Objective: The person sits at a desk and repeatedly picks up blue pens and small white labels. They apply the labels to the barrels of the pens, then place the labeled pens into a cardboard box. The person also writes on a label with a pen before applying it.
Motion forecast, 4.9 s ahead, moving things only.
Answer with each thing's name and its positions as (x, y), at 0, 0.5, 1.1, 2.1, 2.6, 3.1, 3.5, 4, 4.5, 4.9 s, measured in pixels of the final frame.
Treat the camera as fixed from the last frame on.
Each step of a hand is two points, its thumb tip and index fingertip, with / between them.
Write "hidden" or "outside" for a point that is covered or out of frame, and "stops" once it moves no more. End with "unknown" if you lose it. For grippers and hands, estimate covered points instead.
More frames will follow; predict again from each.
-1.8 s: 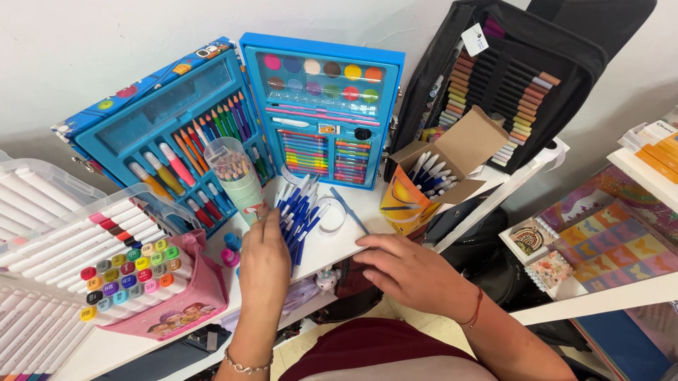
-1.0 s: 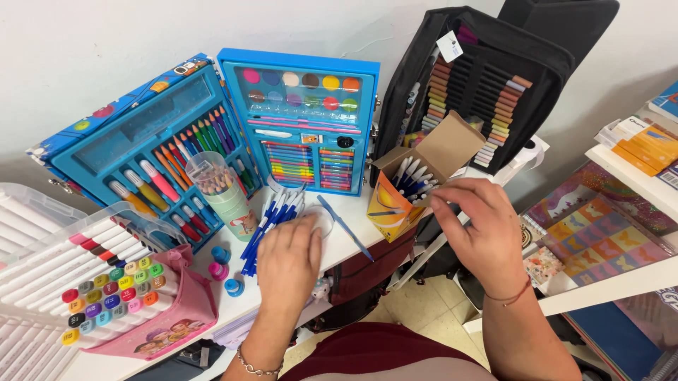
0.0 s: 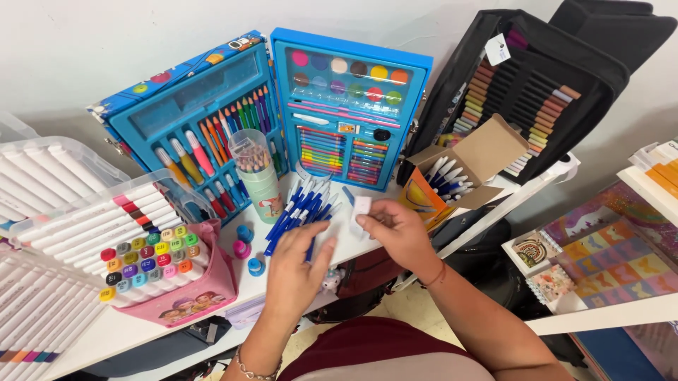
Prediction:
white label strip: (361, 212) (386, 217) (373, 220) (349, 221) (346, 203) (336, 218) stops
left hand: (333, 243)/(328, 224) (347, 256)/(352, 245) (356, 256)/(360, 242) (353, 246)/(360, 235) (363, 223)/(365, 219) (375, 240)/(390, 231) (372, 242)/(382, 225) (372, 249)/(379, 238) stops
right hand: (361, 222)/(362, 212) (411, 201)/(414, 192) (388, 215)/(431, 171) (382, 244)/(382, 240) (397, 227)/(397, 224) (401, 243)/(400, 221) (427, 231)/(427, 226) (446, 187)/(422, 149) (444, 188)/(412, 156) (466, 169)/(476, 116)

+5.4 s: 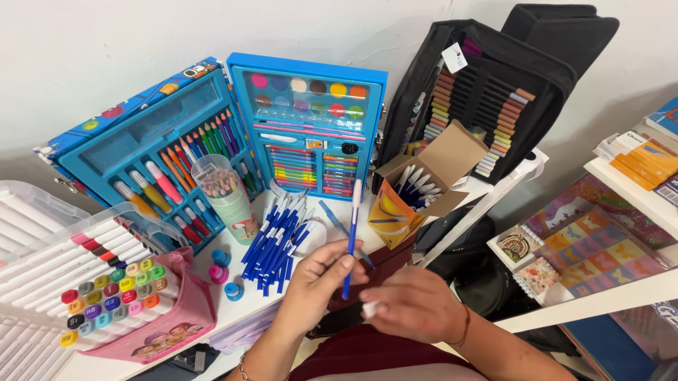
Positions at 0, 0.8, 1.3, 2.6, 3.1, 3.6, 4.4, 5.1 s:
blue pen with white cap: (351, 238) (358, 269) (357, 268) (359, 278) (359, 284) (359, 286) (272, 222) hidden
small white label: (369, 310) hidden hidden hidden (365, 283) (359, 286) hidden hidden
left hand: (350, 262)/(361, 245) (353, 281)/(359, 263) (353, 281)/(360, 259) (354, 281)/(352, 279) (355, 284)/(361, 273) (356, 297)/(358, 282) (266, 234)/(266, 227) (280, 239)/(278, 235)
right hand: (368, 317)/(377, 311) (379, 273)/(376, 269) (368, 271)/(368, 268) (370, 276)/(367, 265) (367, 296)/(366, 277) (371, 286)/(366, 275) (333, 274)/(329, 266) (322, 257)/(315, 258)

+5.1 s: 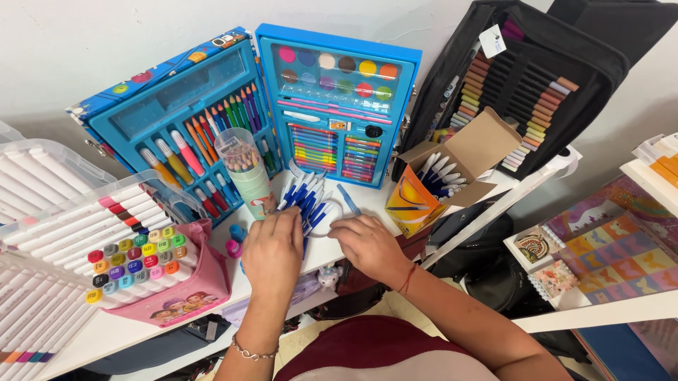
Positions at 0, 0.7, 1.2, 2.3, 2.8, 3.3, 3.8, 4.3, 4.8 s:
white label strip: (327, 216) (360, 220) (351, 241) (336, 211) (341, 221) stops
small white label: hidden hidden hidden hidden hidden (367, 251) (378, 241) (405, 189) (429, 145)
left hand: (296, 216)/(294, 212) (349, 252)/(345, 240) (347, 257)/(354, 243) (334, 232)/(333, 220) (344, 234)/(350, 235) (360, 250)/(367, 251) (369, 247)/(377, 234) (365, 250)/(369, 237) (360, 254)/(365, 244)
right hand: (337, 237)/(329, 237) (372, 221)/(369, 213) (352, 245)/(359, 241) (375, 233)/(373, 232) (380, 234)/(377, 234) (370, 255)/(370, 249) (382, 249)/(381, 242) (463, 176)/(469, 151) (444, 150)/(437, 143)

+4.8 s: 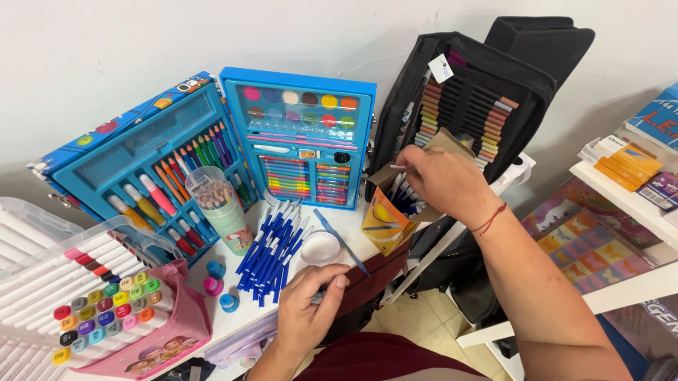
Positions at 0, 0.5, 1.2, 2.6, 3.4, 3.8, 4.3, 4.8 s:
blue pen with white cap: hidden hidden (421, 199) (359, 280) (366, 275) (363, 276) (370, 287) (360, 289)
small white label: (397, 166) (399, 173) hidden hidden hidden hidden hidden (356, 290)
left hand: (342, 279)/(346, 269) (344, 283)/(349, 274) (337, 276)/(333, 251) (346, 298)/(356, 273) (348, 298)/(356, 272) (344, 300)/(352, 275) (347, 307)/(354, 286) (348, 296)/(347, 291)
right hand: (412, 170)/(405, 164) (407, 178)/(408, 172) (458, 204)/(496, 183) (362, 288)/(372, 287) (361, 285)/(371, 284) (358, 288)/(369, 286) (364, 299)/(371, 277) (365, 290)/(373, 282)

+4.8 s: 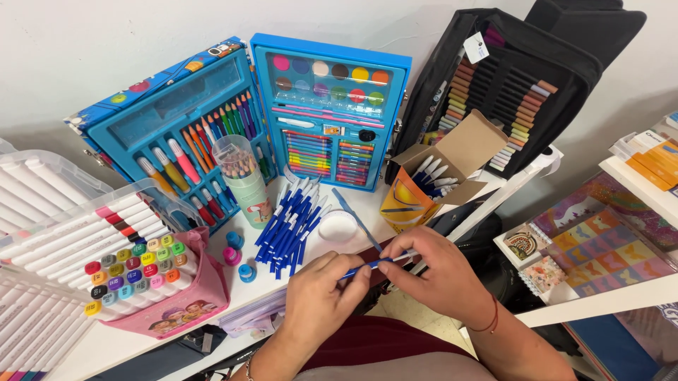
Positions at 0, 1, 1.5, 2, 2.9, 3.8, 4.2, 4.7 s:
white label strip: (338, 225) (338, 225) (338, 225) (338, 225) (365, 227) (342, 237) (351, 258) (341, 260)
blue pen with white cap: (377, 264) (386, 267) (314, 224) (285, 200) hidden hidden hidden hidden
small white label: (373, 265) (376, 270) (311, 227) hidden hidden hidden hidden hidden
left hand: (365, 270)/(364, 265) (373, 280)/(376, 263) (306, 239)/(304, 220) (278, 218)/(274, 212) (346, 268)/(350, 257) (344, 263)/(338, 249) (341, 269)/(333, 260) (329, 270)/(319, 263)
right hand: (383, 265)/(391, 258) (385, 277)/(383, 251) (382, 254)/(382, 227) (357, 265)/(350, 256) (368, 219)/(367, 217) (351, 254)/(350, 244) (349, 266)/(343, 253) (344, 263)/(338, 257)

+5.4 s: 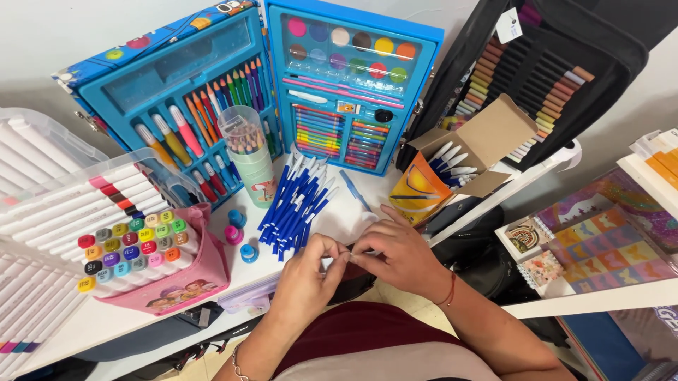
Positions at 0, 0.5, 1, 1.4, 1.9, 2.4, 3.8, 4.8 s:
white label strip: (363, 226) (356, 230) (350, 234) (347, 156) (298, 137) (299, 153) stops
light blue ballpoint pen: (355, 192) (355, 192) (355, 192) (355, 191) (356, 191) (356, 190) (380, 202) (378, 195)
short white label piece: hidden (343, 259) (340, 266) (341, 263) (329, 264) (341, 239) (328, 224) (331, 224)
left hand: (345, 258)/(333, 257) (340, 260)/(325, 265) (334, 263)/(334, 264) (325, 268)/(337, 269) (323, 263)/(337, 257) (338, 244)/(348, 240) (345, 249)/(349, 232) (346, 248)/(349, 231)
right hand: (351, 259)/(359, 257) (349, 264)/(354, 262) (348, 253)/(350, 246) (338, 196)/(339, 191) (313, 152)/(300, 127) (365, 218)/(373, 207) (342, 209)/(334, 205) (346, 217)/(343, 210)

